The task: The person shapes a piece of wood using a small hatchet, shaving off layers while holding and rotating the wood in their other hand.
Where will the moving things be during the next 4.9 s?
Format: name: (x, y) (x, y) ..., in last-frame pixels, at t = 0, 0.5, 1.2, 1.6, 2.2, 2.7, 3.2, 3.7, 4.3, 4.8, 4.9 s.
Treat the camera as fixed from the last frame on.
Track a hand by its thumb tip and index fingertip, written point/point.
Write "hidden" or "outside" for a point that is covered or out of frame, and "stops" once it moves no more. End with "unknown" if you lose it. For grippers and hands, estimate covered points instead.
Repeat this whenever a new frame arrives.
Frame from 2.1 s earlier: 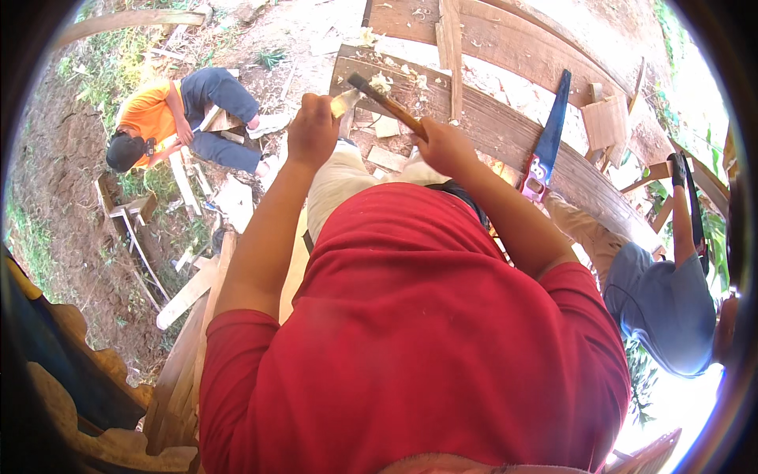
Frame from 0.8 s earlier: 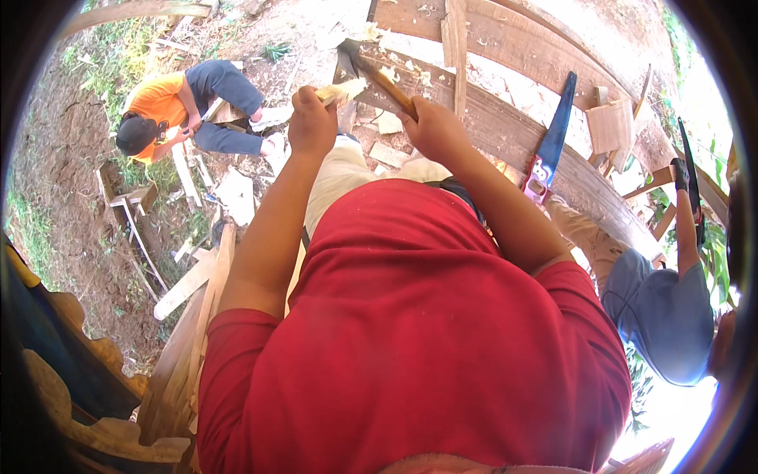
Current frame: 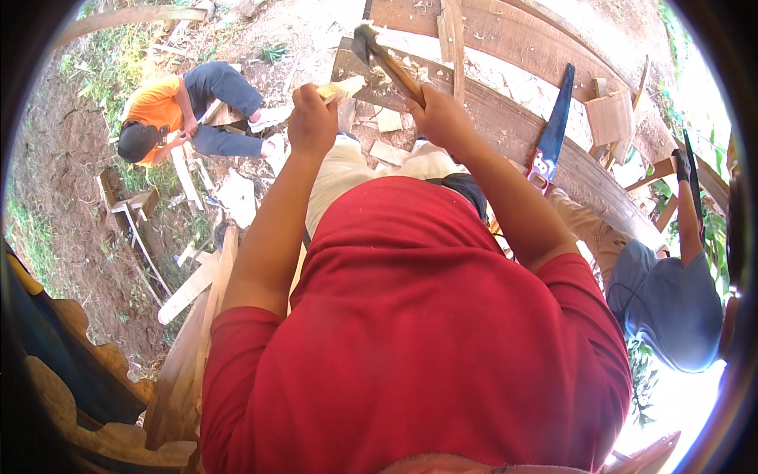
small hatchet with wooden handle: (386, 62) (377, 79) (384, 64) (358, 71) (362, 75) (381, 83) (385, 79) (412, 67) (470, 45) (502, 2) outside
short pale piece of wood: (338, 90) (336, 89) (337, 89) (334, 87) (334, 87) (334, 89) (300, 107) (231, 154) (248, 130) (309, 104) (324, 109)
left hand: (335, 102)/(315, 90) (335, 99)/(314, 89) (333, 100)/(311, 90) (334, 95)/(311, 88) (332, 94)/(311, 85) (331, 95)/(307, 86) (288, 116)/(278, 121) (210, 206)/(214, 179) (219, 178)/(226, 158) (260, 150)/(255, 126) (272, 153)/(261, 125)
right hand: (408, 106)/(418, 103) (406, 121)/(418, 118) (404, 107)/(414, 103) (392, 114)/(404, 109) (396, 113)/(406, 108) (408, 114)/(418, 110) (416, 105)/(426, 98) (430, 90)/(437, 101) (483, 103)/(487, 102) (459, 58)/(470, 57) (441, 52)/(460, 45)

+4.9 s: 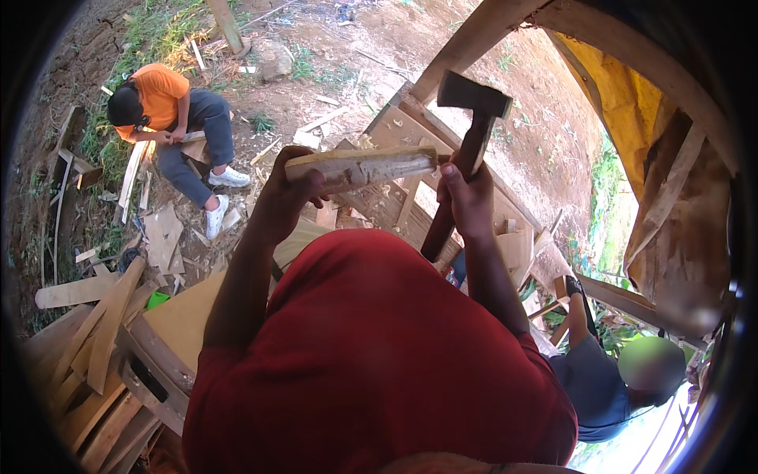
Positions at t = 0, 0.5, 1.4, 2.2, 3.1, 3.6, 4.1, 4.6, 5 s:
small hatchet with wooden handle: (476, 140) (421, 107) (395, 176) (371, 167) (361, 162) stops
short pale piece of wood: (362, 167) (389, 171) (345, 165) stops
left hand: (317, 174)/(312, 155) (351, 187)/(346, 149) (344, 167)/(339, 154) (341, 159)/(335, 167) (337, 156)/(331, 164) stops
right hand: (441, 162)/(444, 165) (391, 159)/(407, 138) (392, 195)/(398, 197) (372, 186)/(380, 186) (366, 187)/(375, 184) stops

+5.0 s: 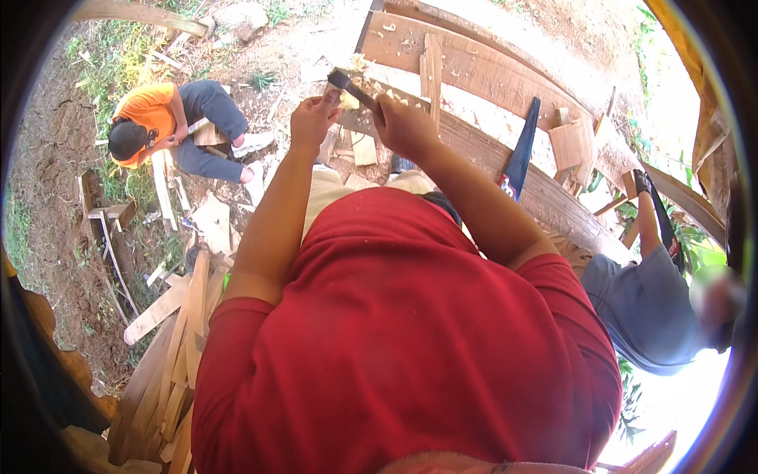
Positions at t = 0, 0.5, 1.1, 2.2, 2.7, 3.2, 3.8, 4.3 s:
small hatchet with wooden handle: (360, 95) (370, 95) (384, 79) (334, 101) (344, 101) (372, 75) (471, 156) (461, 157)
short pale piece of wood: (339, 101) (340, 103) (338, 102) (337, 144) (342, 143) (293, 103) (277, 133) (298, 107)
left hand: (331, 92)/(328, 102) (332, 91)/(330, 103) (326, 98)/(325, 104) (348, 138)/(343, 152) (354, 154)/(344, 158) (309, 145)/(283, 123) (252, 168)/(299, 148) (292, 148)/(307, 128)
right hand: (377, 117)/(384, 115) (381, 116)/(389, 111) (389, 106)/(399, 100) (348, 129)/(353, 115) (355, 135)/(365, 117) (373, 116)/(392, 94) (467, 165)/(477, 155) (453, 146)/(461, 138)

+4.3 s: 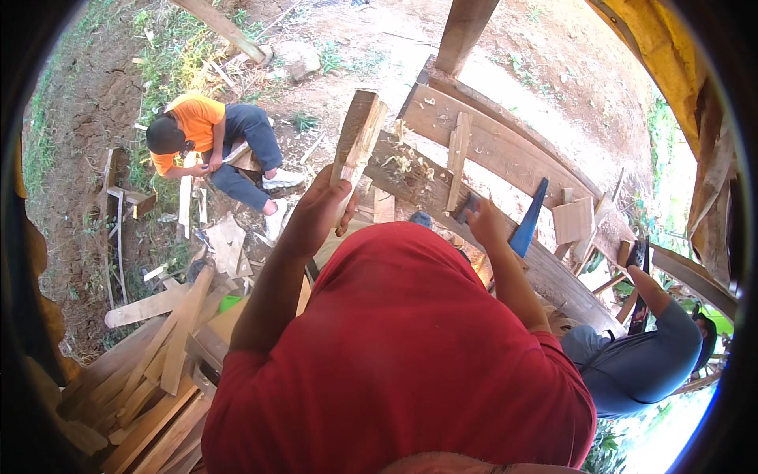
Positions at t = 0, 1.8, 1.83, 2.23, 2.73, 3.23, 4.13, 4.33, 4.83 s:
short pale piece of wood: (355, 152) (369, 183) (368, 183) (368, 178) (393, 195) (313, 203) (404, 177) (416, 171) (405, 165)
left hand: (345, 183)/(358, 171) (367, 229)/(345, 199) (367, 228)/(345, 198) (368, 220)/(349, 195) (377, 239)/(360, 208) (298, 226)/(317, 220) (365, 189)/(403, 201) (380, 215)/(382, 178) (370, 196)/(352, 142)
right hand: (468, 214)/(476, 208) (378, 216)/(384, 217) (379, 216)/(385, 216) (386, 211)/(392, 213) (424, 222)/(425, 219) (571, 138)/(569, 131) (439, 144)/(416, 137) (455, 149)/(429, 136) (414, 158)/(406, 135)

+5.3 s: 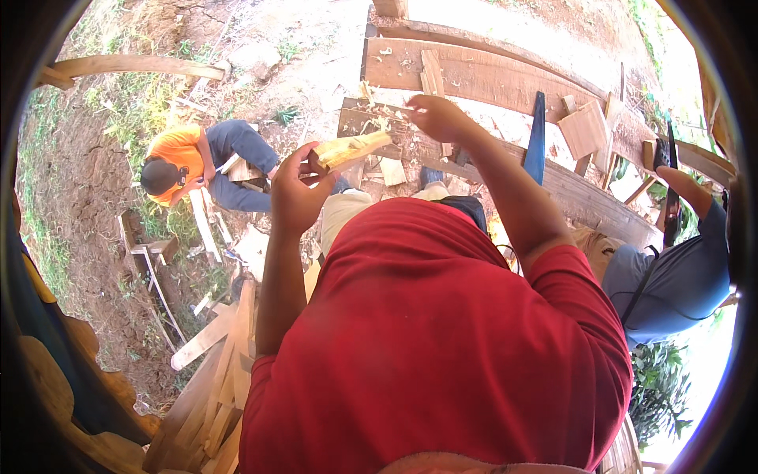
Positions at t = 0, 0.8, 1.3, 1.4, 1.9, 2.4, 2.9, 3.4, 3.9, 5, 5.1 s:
small hatchet with wooden handle: (464, 154) (476, 157) (392, 136) (389, 137) (380, 143) (377, 140) (387, 132) (378, 121) (377, 137) (356, 127) (359, 135)
left hand: (334, 173)/(318, 143) (357, 157)/(334, 143) (348, 155)/(341, 149) (347, 155)/(342, 148) (346, 156)/(342, 148) (344, 155)/(341, 149) (331, 148)/(337, 146) stops
right hand: (410, 118)/(405, 105) (489, 179)/(496, 170) (407, 165)/(415, 161) (405, 166)/(414, 162) (400, 169)/(408, 164) (395, 166)/(405, 161) (403, 159)/(413, 157) (394, 152)/(403, 148) (395, 162)/(403, 158) (379, 153)/(390, 150) (382, 159)/(393, 156)

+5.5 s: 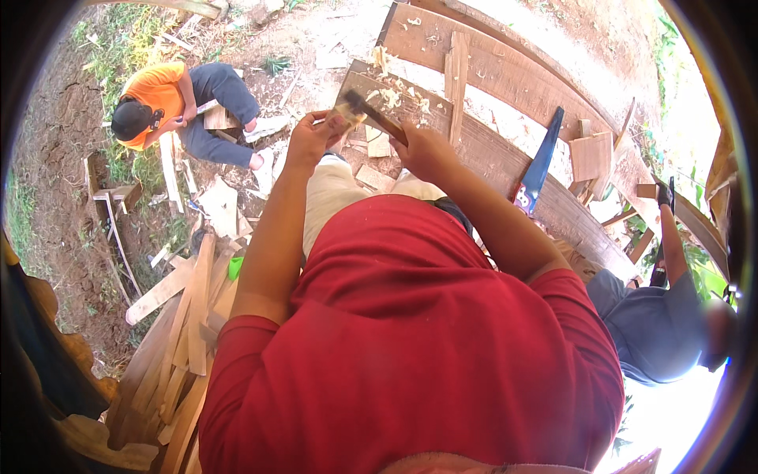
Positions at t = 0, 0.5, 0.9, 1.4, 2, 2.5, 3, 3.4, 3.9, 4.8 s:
small hatchet with wooden handle: (378, 117) (385, 109) (384, 115) (392, 103) (392, 105) (387, 118) (372, 106) (376, 102) (387, 120) (395, 117)

